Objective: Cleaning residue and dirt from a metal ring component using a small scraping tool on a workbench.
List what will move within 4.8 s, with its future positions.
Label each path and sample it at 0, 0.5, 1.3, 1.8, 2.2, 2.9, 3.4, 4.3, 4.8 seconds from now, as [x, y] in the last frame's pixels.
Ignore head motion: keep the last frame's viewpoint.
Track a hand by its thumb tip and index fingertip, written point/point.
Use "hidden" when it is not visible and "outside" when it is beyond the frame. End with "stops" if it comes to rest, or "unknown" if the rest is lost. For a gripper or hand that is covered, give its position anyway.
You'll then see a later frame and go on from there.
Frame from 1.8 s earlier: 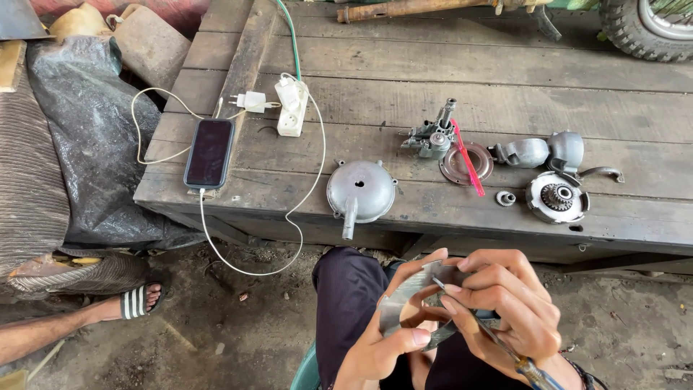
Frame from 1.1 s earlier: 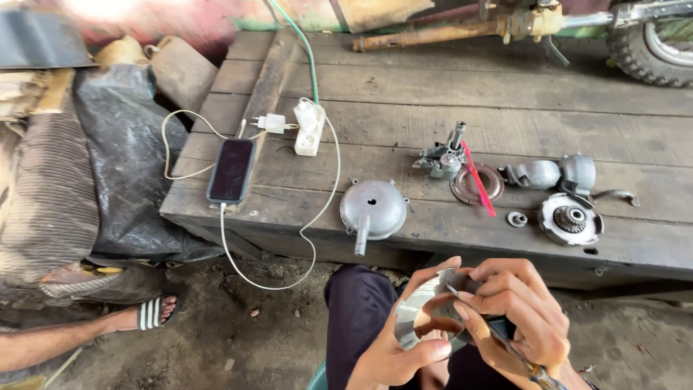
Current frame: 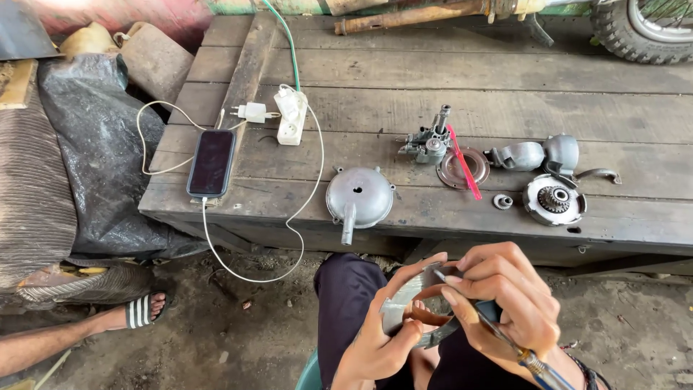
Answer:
notched silver metal ring: [423, 304] [422, 308] [420, 306] [423, 310] [421, 311] [424, 310] [418, 302] [416, 290] [399, 276]
blue-handled screwdriver: [509, 343] [505, 346] [503, 348] [510, 347] [509, 350] [517, 347] [491, 328] [568, 274] [498, 160]
left hand: [423, 314]/[441, 257] [418, 315]/[442, 262] [419, 313]/[437, 260] [423, 317]/[440, 264] [421, 314]/[442, 266] [420, 315]/[441, 265] [418, 314]/[437, 265] [411, 311]/[411, 238] [342, 270]/[397, 224]
right hand: [448, 285]/[463, 294] [449, 287]/[461, 299] [443, 289]/[460, 302] [444, 289]/[462, 299] [445, 290]/[462, 302] [448, 290]/[463, 301] [444, 288]/[455, 297] [504, 205]/[506, 204] [487, 186]/[510, 200]

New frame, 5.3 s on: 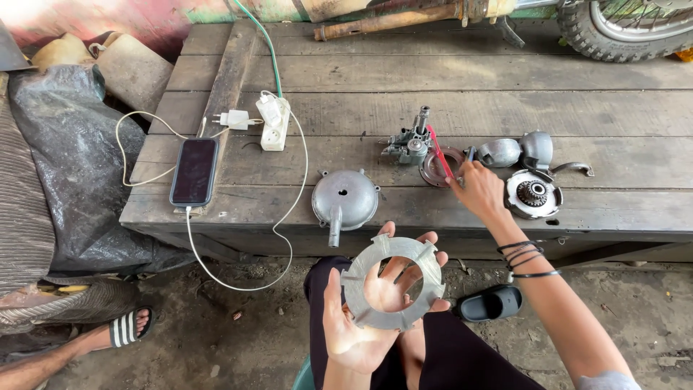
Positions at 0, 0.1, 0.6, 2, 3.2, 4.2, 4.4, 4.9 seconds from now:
notched silver metal ring: [392, 282] [394, 283] [389, 322] outside outside outside outside outside
red toothbrush: [441, 155] [441, 155] [451, 171] outside outside hidden hidden hidden
left hand: [333, 269]/[392, 225] [334, 269]/[395, 226] [325, 302]/[397, 261] outside outside outside outside outside
right hand: [448, 178]/[463, 177] [444, 180]/[459, 176] [471, 167]/[471, 169] outside outside outside outside outside

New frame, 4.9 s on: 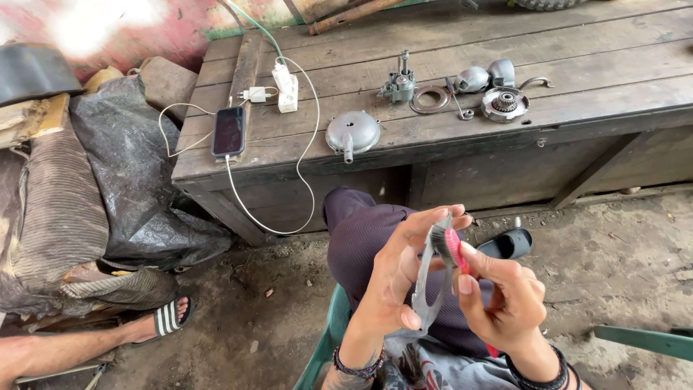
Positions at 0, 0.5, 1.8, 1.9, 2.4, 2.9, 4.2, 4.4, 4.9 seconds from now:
notched silver metal ring: [433, 275] [421, 265] [423, 270] [422, 267] [424, 267] [419, 269] [411, 267] [415, 273] [416, 272]
red toothbrush: [470, 284] [465, 290] [471, 291] [466, 296] [481, 273] [476, 286] [469, 288] [473, 278] [471, 285]
left hand: [408, 322]/[441, 215] [391, 306]/[430, 206] [393, 318]/[436, 207] [391, 316]/[435, 206] [394, 318]/[438, 205] [386, 322]/[436, 209] [372, 312]/[429, 204] [379, 319]/[440, 211] [383, 318]/[437, 209]
right hand: [466, 278]/[468, 251] [459, 281]/[460, 259] [465, 275]/[468, 255] [463, 280]/[464, 261] [473, 255]/[475, 232] [464, 272]/[470, 248] [460, 270]/[466, 250] [467, 266]/[474, 243] [462, 275]/[470, 251]

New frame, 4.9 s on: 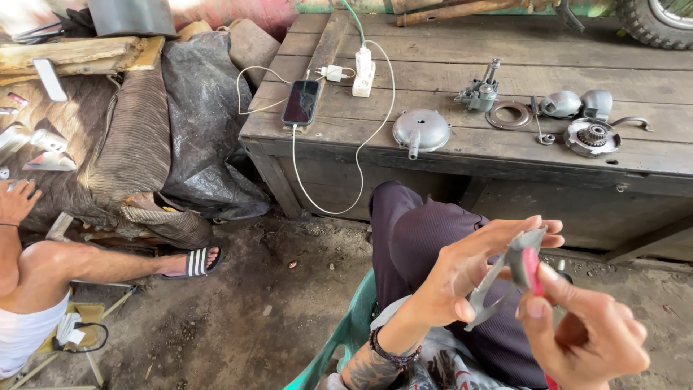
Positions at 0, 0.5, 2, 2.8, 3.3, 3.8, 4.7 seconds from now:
notched silver metal ring: [502, 277] [497, 276] [504, 281] [502, 276] [502, 280] [504, 287] [521, 288]
red toothbrush: [539, 309] [542, 309] [551, 309] [521, 325] [533, 316] [538, 316] [547, 314]
left hand: [464, 312]/[534, 221] [458, 317]/[533, 221] [465, 320]/[540, 231] [460, 313]/[532, 222] [458, 314]/[536, 229] [464, 324]/[537, 234] [485, 340]/[548, 240]
right hand: [533, 297]/[546, 275] [535, 291]/[550, 272] [548, 289]/[564, 271] [517, 302]/[528, 288] [527, 294]/[538, 281] [531, 293]/[542, 280] [536, 295]/[552, 279]

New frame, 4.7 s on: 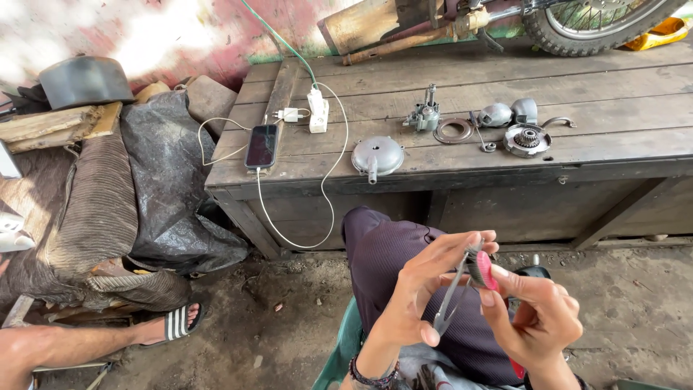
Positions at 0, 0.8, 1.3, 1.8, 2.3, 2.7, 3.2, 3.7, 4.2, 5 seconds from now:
notched silver metal ring: [456, 288] [448, 291] [445, 292] [446, 289] [443, 282] [441, 282] [437, 278] [440, 285] [446, 293] [443, 288]
red toothbrush: [499, 309] [481, 323] [489, 310] [486, 308] [480, 311] [477, 313] [469, 318] [488, 311] [500, 288] [495, 283]
left hand: [429, 341]/[475, 241] [411, 327]/[473, 236] [413, 334]/[468, 236] [412, 328]/[467, 234] [405, 316]/[459, 224] [400, 311]/[454, 222] [398, 309]/[456, 221] [401, 322]/[463, 230] [414, 335]/[471, 241] [412, 326]/[472, 237]
right hand: [487, 292]/[498, 276] [472, 308]/[477, 295] [485, 288]/[491, 273] [479, 289]/[483, 271] [473, 290]/[475, 275] [469, 294]/[471, 280] [466, 301]/[471, 287] [481, 287]/[488, 275] [491, 276]/[501, 260] [493, 271]/[498, 260]

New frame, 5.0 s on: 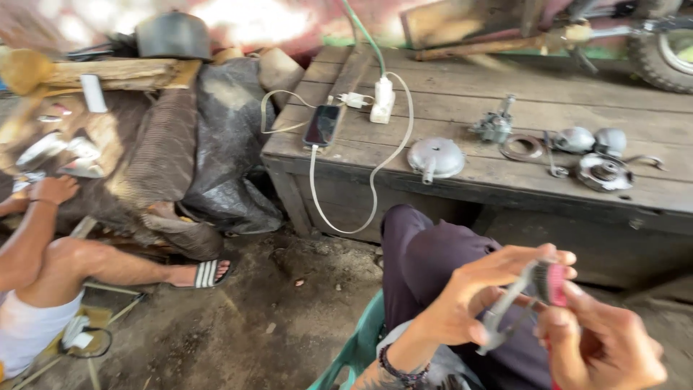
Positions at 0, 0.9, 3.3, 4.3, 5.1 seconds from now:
notched silver metal ring: [511, 305] [420, 271] [418, 279] [481, 286] [465, 291]
blue-handled screwdriver: [549, 149] [549, 149] [570, 135] [570, 345] [567, 338]
red toothbrush: [557, 314] [602, 211] [502, 152] stops
left hand: [475, 336]/[550, 260] [357, 254]/[425, 212] [350, 262]/[434, 231] [419, 277]/[515, 242] [409, 286]/[487, 248]
right hand: [558, 301]/[565, 291] [597, 190]/[605, 186] [587, 147]/[583, 142] [520, 292]/[524, 290] [501, 287]/[503, 275]

